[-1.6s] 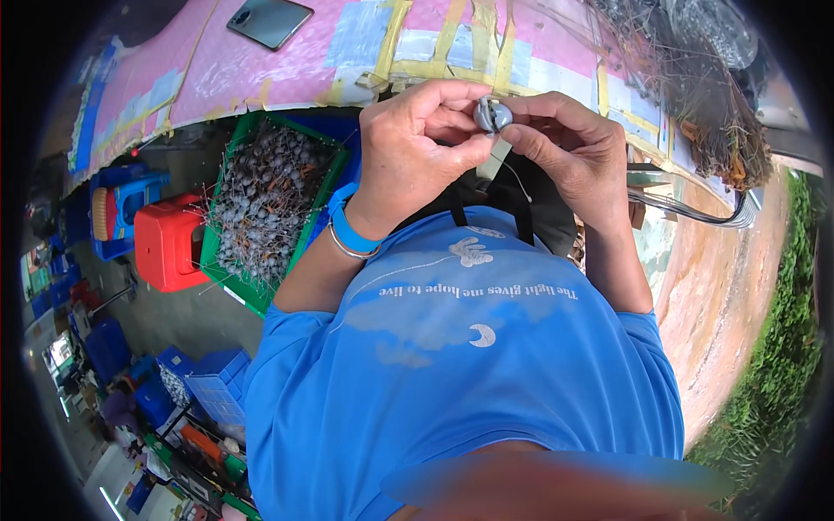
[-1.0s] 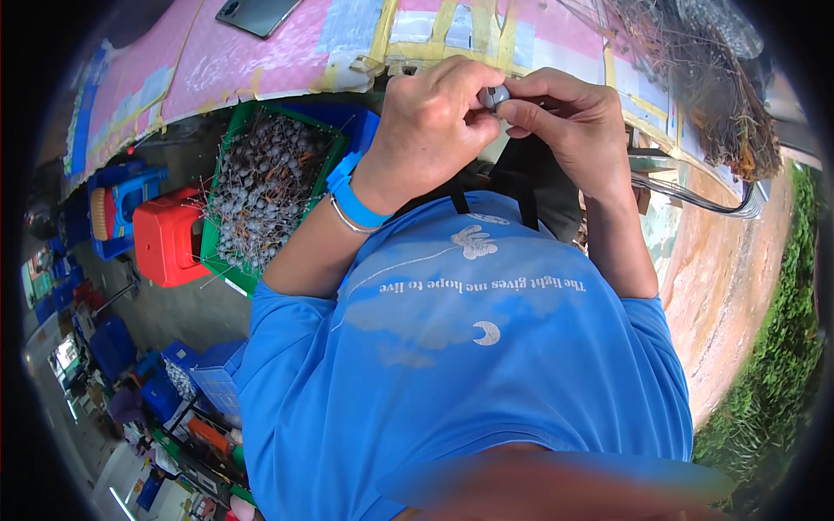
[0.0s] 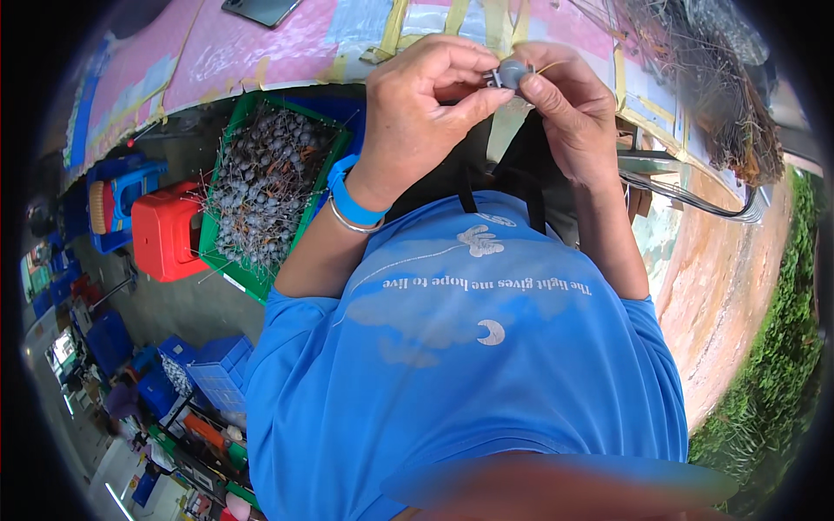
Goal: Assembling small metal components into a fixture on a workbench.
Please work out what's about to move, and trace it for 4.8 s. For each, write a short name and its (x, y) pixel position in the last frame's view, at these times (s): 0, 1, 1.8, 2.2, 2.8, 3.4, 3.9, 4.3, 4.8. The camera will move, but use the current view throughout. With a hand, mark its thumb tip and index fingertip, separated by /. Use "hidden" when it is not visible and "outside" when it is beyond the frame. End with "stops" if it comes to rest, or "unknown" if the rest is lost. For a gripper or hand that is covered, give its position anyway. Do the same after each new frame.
gray plastic housing with wire leads: (506, 77) (293, 150) hidden hidden hidden hidden hidden hidden hidden
gray dome cap: (513, 74) (299, 145) hidden hidden hidden hidden hidden hidden hidden
gray plastic housing: hidden hidden hidden outside (403, 78) (503, 100) (500, 57) (495, 76) (515, 112)
thin wire lead component: hidden hidden hidden hidden (613, 57) (605, 44) (530, 90) (498, 129) (521, 129)
left hand: (495, 90)/(493, 59) (294, 162)/(282, 142) outside outside (418, 86)/(411, 61) (513, 113)/(514, 84) (497, 63)/(500, 34) (478, 65)/(501, 55) (502, 95)/(522, 83)
right hand: (531, 84)/(522, 60) (451, 114)/(431, 80) (615, 86)/(628, 75) (612, 112)/(624, 96) (624, 118)/(629, 106) (616, 61)/(608, 62) (545, 92)/(548, 97) (513, 108)/(513, 94) (549, 70)/(528, 70)

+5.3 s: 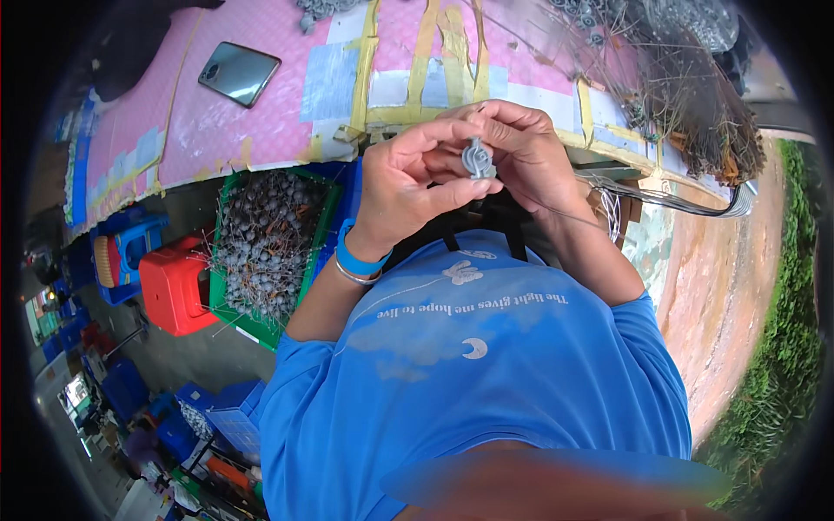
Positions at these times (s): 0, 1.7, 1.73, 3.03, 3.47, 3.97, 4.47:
gray plastic housing: (478, 160) (450, 142) (450, 143) (498, 138) (462, 149) (422, 203) (343, 204)
thin wire lead component: (534, 202) hidden hidden hidden (503, 135) (472, 198) (374, 177)
gray dome cap: hidden (470, 128) (469, 132) (498, 132) (468, 145) (427, 201) (348, 201)
left hand: (479, 181)/(477, 127) (459, 164)/(443, 116) (461, 164)/(445, 115) (501, 150)/(478, 68) (453, 166)/(444, 139) (420, 220)/(407, 190) (332, 224)/(321, 203)
right hand: (475, 121)/(462, 114) (485, 131)/(481, 101) (479, 151)/(475, 123) (521, 137)/(483, 113) (485, 158)/(475, 121) (449, 211)/(434, 184) (406, 193)/(381, 174)

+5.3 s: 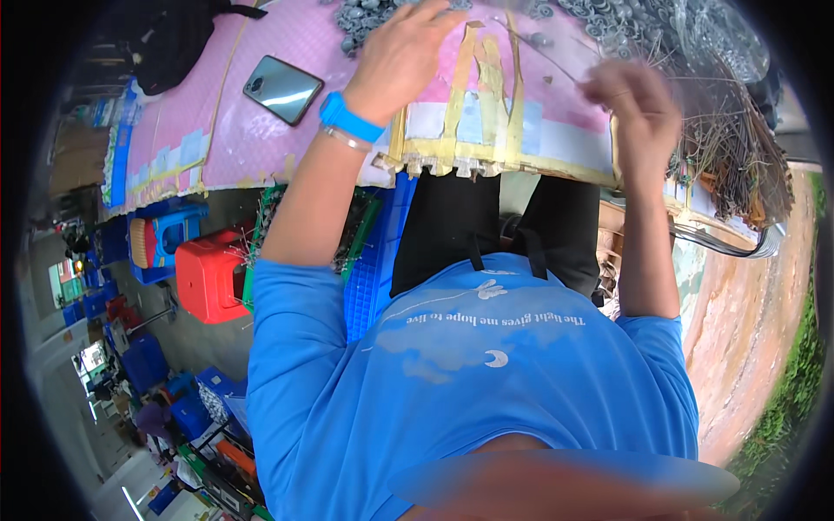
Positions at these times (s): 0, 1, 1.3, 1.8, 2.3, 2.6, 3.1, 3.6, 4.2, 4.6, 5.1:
gray plastic housing: hidden (484, 163) (479, 170) (510, 221) (508, 202) (493, 201) (499, 194) (492, 201) (476, 190) (481, 189) (482, 180)
thin wire lead component: (554, 63) (496, 179) (499, 194) (520, 277) (562, 274) (539, 249) (546, 229) (540, 243) (532, 235) hidden hidden
gray dome cap: hidden hidden hidden hidden hidden hidden hidden hidden (512, 63) (494, 190) (492, 178)
left hand: (439, 40)/(451, 15) (483, 180)/(484, 136) (473, 173)/(481, 145) (500, 209)/(514, 195) (500, 217)/(508, 183) (498, 225)/(498, 172) (501, 214)/(501, 171) (495, 224)/(495, 180) (487, 213)/(475, 166) (490, 212)/(478, 167) (485, 197)/(486, 159)
right hand: (609, 77)/(604, 69) (505, 183)/(508, 177) (502, 202)/(507, 197) (517, 181)/(500, 181) (520, 162)/(505, 162) (505, 143)/(494, 137) (547, 5)/(553, 7) (566, 24)/(564, 14) (526, 71)/(525, 47) (509, 204)/(502, 183) (506, 192)/(500, 172)

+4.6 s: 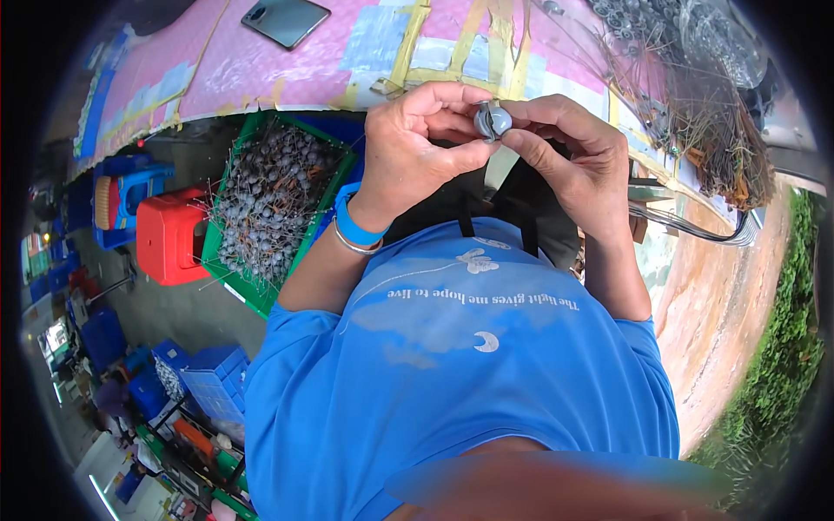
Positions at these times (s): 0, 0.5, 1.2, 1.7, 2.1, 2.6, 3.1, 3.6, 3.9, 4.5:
gray plastic housing: (485, 120) (483, 115) (527, 108) (490, 145) (475, 155) (452, 145) (297, 145) hidden hidden hidden
thin wire lead component: hidden hidden hidden (539, 130) (518, 141) (488, 131) (346, 184) hidden hidden hidden
gray dome cap: (499, 121) (494, 114) (528, 100) (495, 144) (480, 154) (457, 144) (302, 142) hidden hidden hidden
left hand: (491, 144)/(485, 97) (483, 134)/(491, 94) (533, 150)/(526, 67) (484, 163)/(478, 132) (466, 171)/(463, 139) (447, 161)/(438, 129) (298, 160)/(287, 142) (422, 56)/(434, 24) (548, 10)/(567, 8) (462, 66)/(469, 42)
right hand: (513, 136)/(508, 115) (508, 129)/(502, 110) (552, 100)/(518, 83) (515, 155)/(508, 129) (500, 162)/(487, 137) (495, 117)/(478, 114) (489, 110)/(484, 94) (648, 81)/(646, 73) (652, 91)/(653, 81) (603, 71)/(602, 63)

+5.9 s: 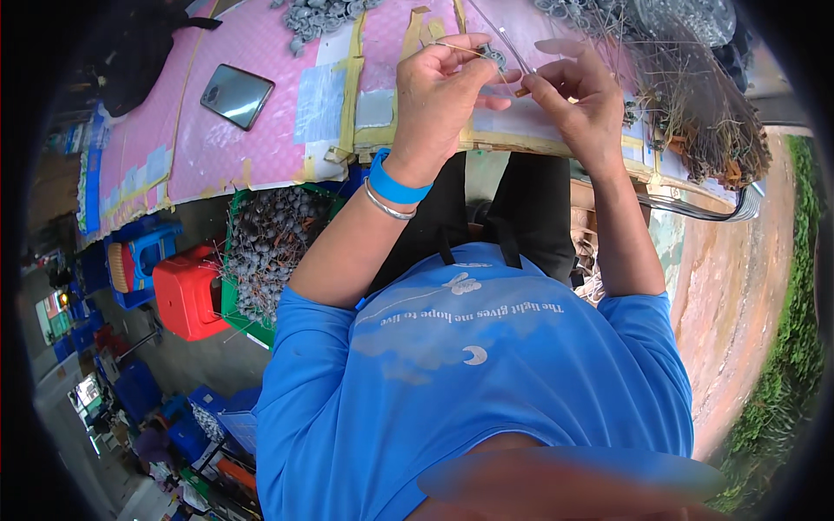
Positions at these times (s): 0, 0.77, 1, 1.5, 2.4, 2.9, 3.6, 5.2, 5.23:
gray plastic housing: (491, 59) (494, 165) (483, 190) (475, 223) (482, 210) (458, 207) (405, 187) (426, 185) (425, 190)
thin wire lead component: (515, 81) (482, 147) (487, 166) (470, 173) (474, 173) hidden hidden (458, 168) (466, 177)
gray dome cap: hidden hidden hidden hidden hidden hidden (425, 162) (431, 181) (430, 188)
left hand: (491, 67)/(491, 44) (480, 158)/(495, 146) (472, 178)/(485, 165) (470, 257)/(470, 195) (477, 237)/(487, 194) (460, 233)/(464, 187) (418, 205)/(397, 162) (428, 203)/(407, 176) (426, 209)/(405, 185)
right hand: (530, 78)/(539, 47) (499, 135)/(469, 105) (513, 136)/(496, 135) (471, 178)/(465, 180) (531, 8)/(534, 1) (525, 12)/(521, 7) (442, 173)/(432, 144) (455, 182)/(446, 160) (455, 190)/(443, 164)

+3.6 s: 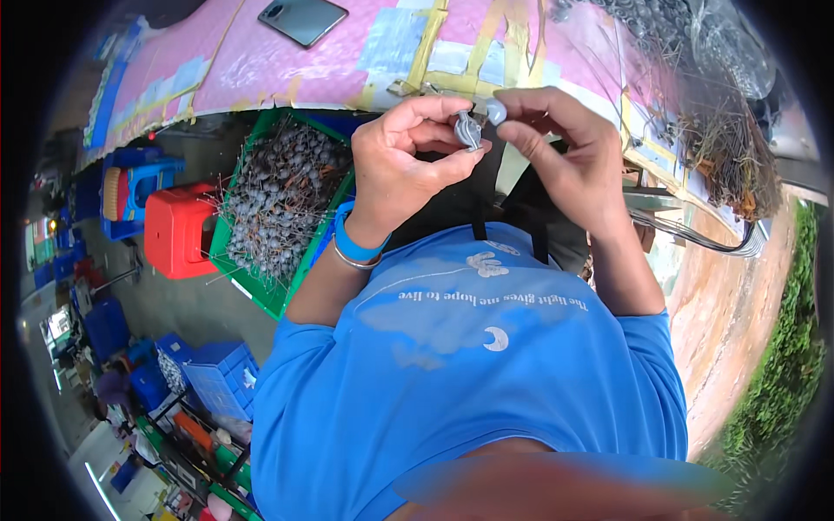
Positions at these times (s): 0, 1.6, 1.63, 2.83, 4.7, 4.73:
gray plastic housing: (468, 132) (490, 135) (488, 139) (240, 198) hidden hidden
thin wire lead component: hidden (525, 126) (531, 136) (239, 145) hidden hidden
gray dome cap: (495, 112) (496, 132) (494, 138) (242, 193) hidden hidden
left hand: (477, 152)/(466, 106) (487, 152)/(475, 121) (484, 157)/(471, 128) (248, 207)/(233, 187) (518, 106)/(529, 90) (520, 114)/(530, 96)
right hand: (510, 127)/(506, 98) (520, 138)/(514, 117) (517, 146)/(510, 120) (534, 125)/(534, 106) (599, 152)/(597, 150) (596, 156)/(595, 153)

